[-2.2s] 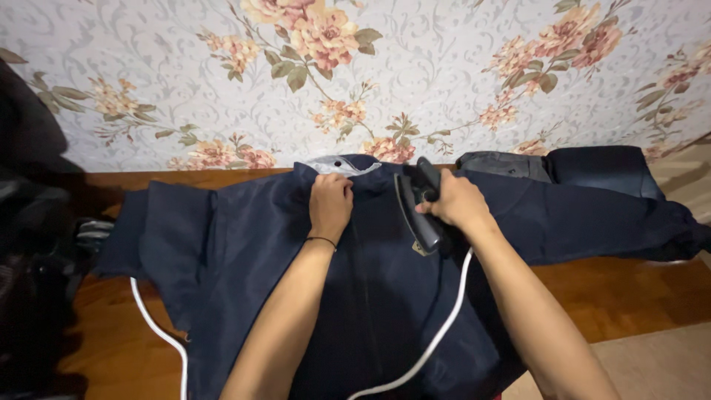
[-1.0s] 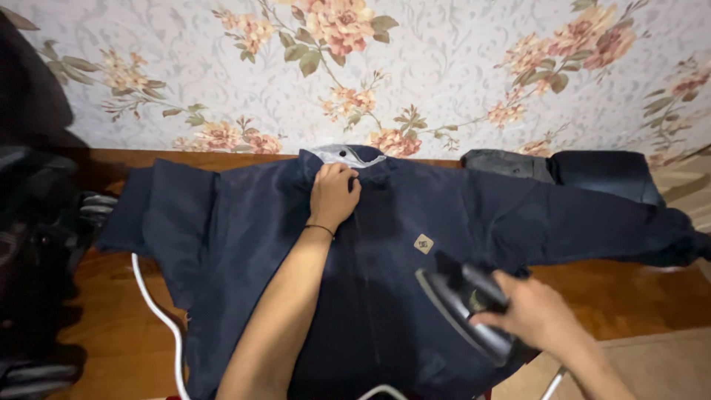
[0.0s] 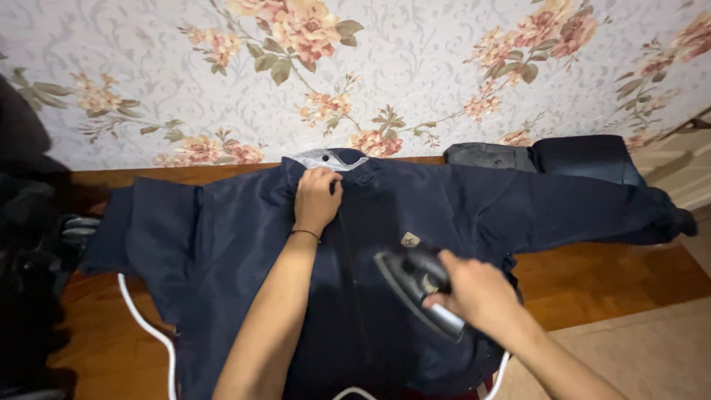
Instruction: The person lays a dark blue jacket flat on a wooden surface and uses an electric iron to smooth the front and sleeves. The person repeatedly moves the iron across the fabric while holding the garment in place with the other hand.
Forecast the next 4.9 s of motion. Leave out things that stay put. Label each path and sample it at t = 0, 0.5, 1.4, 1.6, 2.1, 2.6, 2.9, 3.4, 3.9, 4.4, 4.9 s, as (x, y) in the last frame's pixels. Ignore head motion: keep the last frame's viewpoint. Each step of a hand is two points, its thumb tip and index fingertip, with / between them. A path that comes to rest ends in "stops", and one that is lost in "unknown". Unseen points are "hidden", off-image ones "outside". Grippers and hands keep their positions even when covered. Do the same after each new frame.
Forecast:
black electric iron with white cord: (420, 289) (410, 322) (406, 254) (415, 222) (412, 224) (417, 225) (418, 226) (359, 263) (368, 259) stops
left hand: (338, 182)/(339, 179) (335, 181)/(338, 178) (282, 173)/(283, 172) (280, 170)/(281, 171) (285, 170)/(285, 173) (289, 179)/(293, 172) (283, 177)/(288, 170) (282, 175)/(285, 168) (280, 172)/(286, 166) (380, 225)/(343, 179) (371, 244)/(342, 194)
right hand: (425, 305)/(444, 268) (422, 339)/(424, 295) (404, 261)/(433, 230) (410, 232)/(441, 204) (409, 236)/(433, 199) (412, 234)/(440, 204) (414, 231)/(438, 207) (360, 251)/(369, 236) (412, 197)/(412, 185) (406, 205)/(408, 187) (408, 203)/(408, 189)

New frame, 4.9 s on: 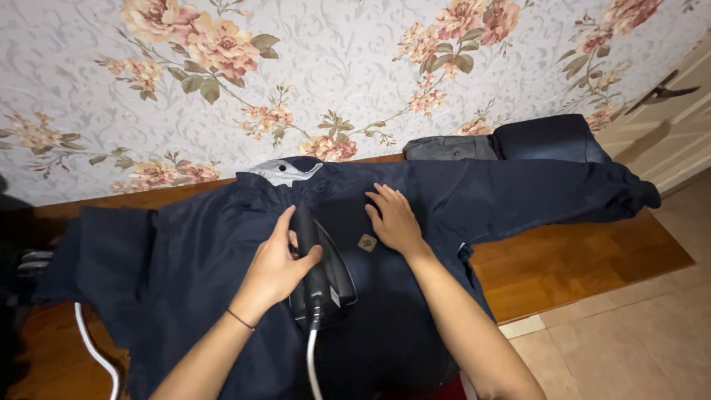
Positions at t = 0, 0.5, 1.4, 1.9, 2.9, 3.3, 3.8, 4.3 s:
black electric iron with white cord: (319, 268) (305, 260) (225, 301) (239, 299) (223, 262) (255, 277) (254, 272) (240, 273)
left hand: (320, 252)/(291, 206) (294, 254)/(278, 207) (223, 288)/(231, 246) (250, 270)/(238, 250) (231, 237)/(215, 224) (264, 255)/(251, 234) (260, 254)/(249, 229) (245, 250)/(230, 228)
right hand: (368, 207)/(369, 193) (369, 208)/(370, 194) (351, 206)/(361, 193) (330, 211)/(359, 187) stops

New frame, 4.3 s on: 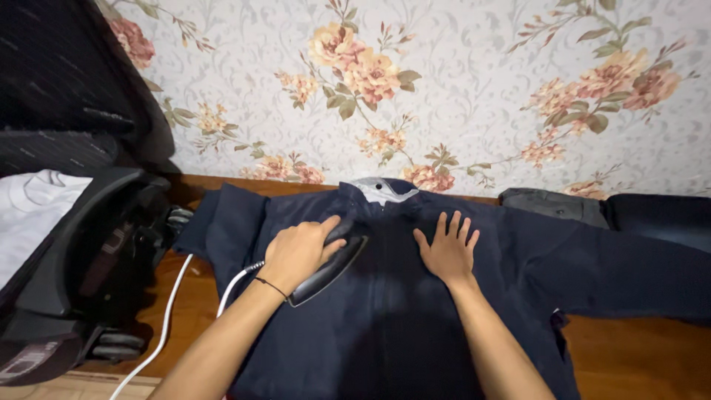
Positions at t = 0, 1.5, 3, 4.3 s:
black electric iron with white cord: (327, 262) (324, 280) (322, 289) (320, 266)
left hand: (344, 244)/(337, 221) (339, 272)/(336, 237) outside (337, 258)/(324, 234)

